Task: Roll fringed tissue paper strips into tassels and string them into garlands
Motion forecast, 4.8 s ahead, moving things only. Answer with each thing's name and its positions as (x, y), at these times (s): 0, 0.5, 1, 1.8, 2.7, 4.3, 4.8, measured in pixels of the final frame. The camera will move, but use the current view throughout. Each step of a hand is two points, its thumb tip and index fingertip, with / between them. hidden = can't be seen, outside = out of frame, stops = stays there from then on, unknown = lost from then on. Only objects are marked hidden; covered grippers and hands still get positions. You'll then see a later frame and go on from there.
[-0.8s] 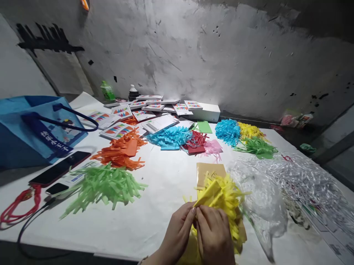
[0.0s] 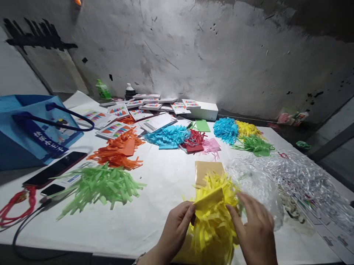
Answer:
folded stack of yellow fringed tissue: (213, 208) (213, 200) (210, 205) (214, 203) (211, 207) (187, 152) (228, 137)
left hand: (195, 206)/(195, 224) (199, 212)/(204, 217) (200, 211)/(200, 226) (200, 209)/(202, 221) (197, 212)/(207, 209) (192, 128)/(193, 132) (254, 163)/(255, 151)
right hand: (230, 207)/(234, 206) (203, 215)/(198, 218) (209, 213)/(204, 209) (209, 217)/(202, 215) (214, 208)/(208, 212) unknown

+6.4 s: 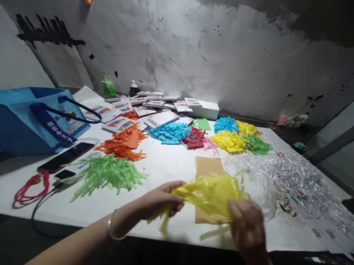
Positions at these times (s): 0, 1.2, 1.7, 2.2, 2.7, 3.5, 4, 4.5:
yellow fringed tissue tassel: (209, 196) (178, 205) (182, 207) (180, 202) (179, 201) (179, 206) stops
left hand: (184, 202)/(189, 194) (173, 225)/(172, 221) (170, 217)/(169, 223) (167, 211)/(172, 214) (172, 196)/(169, 203) (172, 215)/(173, 218) (175, 205)/(173, 207) (175, 210)/(172, 216)
right hand: (234, 211)/(225, 201) (185, 219)/(182, 221) (244, 219)/(243, 211) (189, 208)/(184, 213) (184, 203)/(183, 201) (188, 216)/(182, 215) (185, 209)/(183, 212) (185, 214)/(182, 216)

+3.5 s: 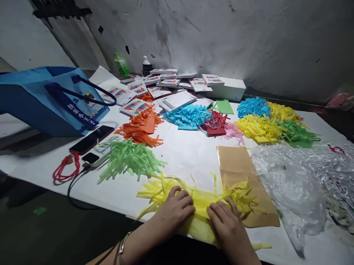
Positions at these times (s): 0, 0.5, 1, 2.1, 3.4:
left hand: (194, 208)/(194, 212) (195, 196)/(194, 198) (197, 204)/(194, 209) (199, 202)/(199, 206) (195, 204)/(196, 208)
right hand: (213, 215)/(205, 211) (209, 205)/(206, 208) (210, 214)/(205, 212) (205, 208)/(202, 209) (214, 205)/(212, 208)

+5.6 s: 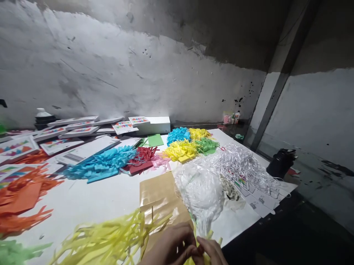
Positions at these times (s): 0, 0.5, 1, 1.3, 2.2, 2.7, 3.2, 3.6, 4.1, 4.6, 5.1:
yellow fringed tissue tassel: (199, 252) (192, 256) (185, 260) outside outside outside outside stops
yellow fringed tissue tassel: (105, 241) (105, 241) (105, 241) (105, 241) (105, 241) (92, 256) (97, 260) outside outside outside outside
left hand: (198, 248)/(192, 258) (203, 184)/(202, 181) (174, 235)/(173, 239) outside outside outside outside outside outside outside outside

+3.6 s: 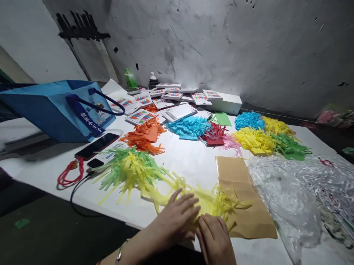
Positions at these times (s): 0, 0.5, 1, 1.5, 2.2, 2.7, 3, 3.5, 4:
yellow fringed tissue tassel: (199, 202) (198, 220) (199, 215) (197, 213) (197, 227) (196, 223) (198, 221) (198, 229) (195, 232)
left hand: (192, 215)/(195, 201) (188, 228)/(191, 232) (187, 207)/(189, 210) (192, 219)/(194, 224) (189, 227)/(193, 235) (186, 214)/(185, 221) (190, 221)/(193, 219) (190, 225)/(188, 231) (194, 239)/(190, 238)
right hand: (201, 231)/(197, 219) (211, 241)/(203, 231) (210, 217)/(206, 208) (203, 229)/(196, 223) (206, 239)/(197, 230) (207, 220)/(204, 222) (204, 227)/(200, 229) (209, 235)/(203, 234) (202, 241)/(197, 236)

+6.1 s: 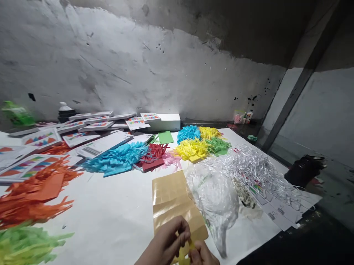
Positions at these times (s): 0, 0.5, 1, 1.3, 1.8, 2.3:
yellow fringed tissue tassel: (189, 249) (190, 257) (192, 264) outside outside outside
left hand: (187, 227)/(183, 237) (212, 182)/(210, 179) (191, 242)/(187, 237) outside outside outside

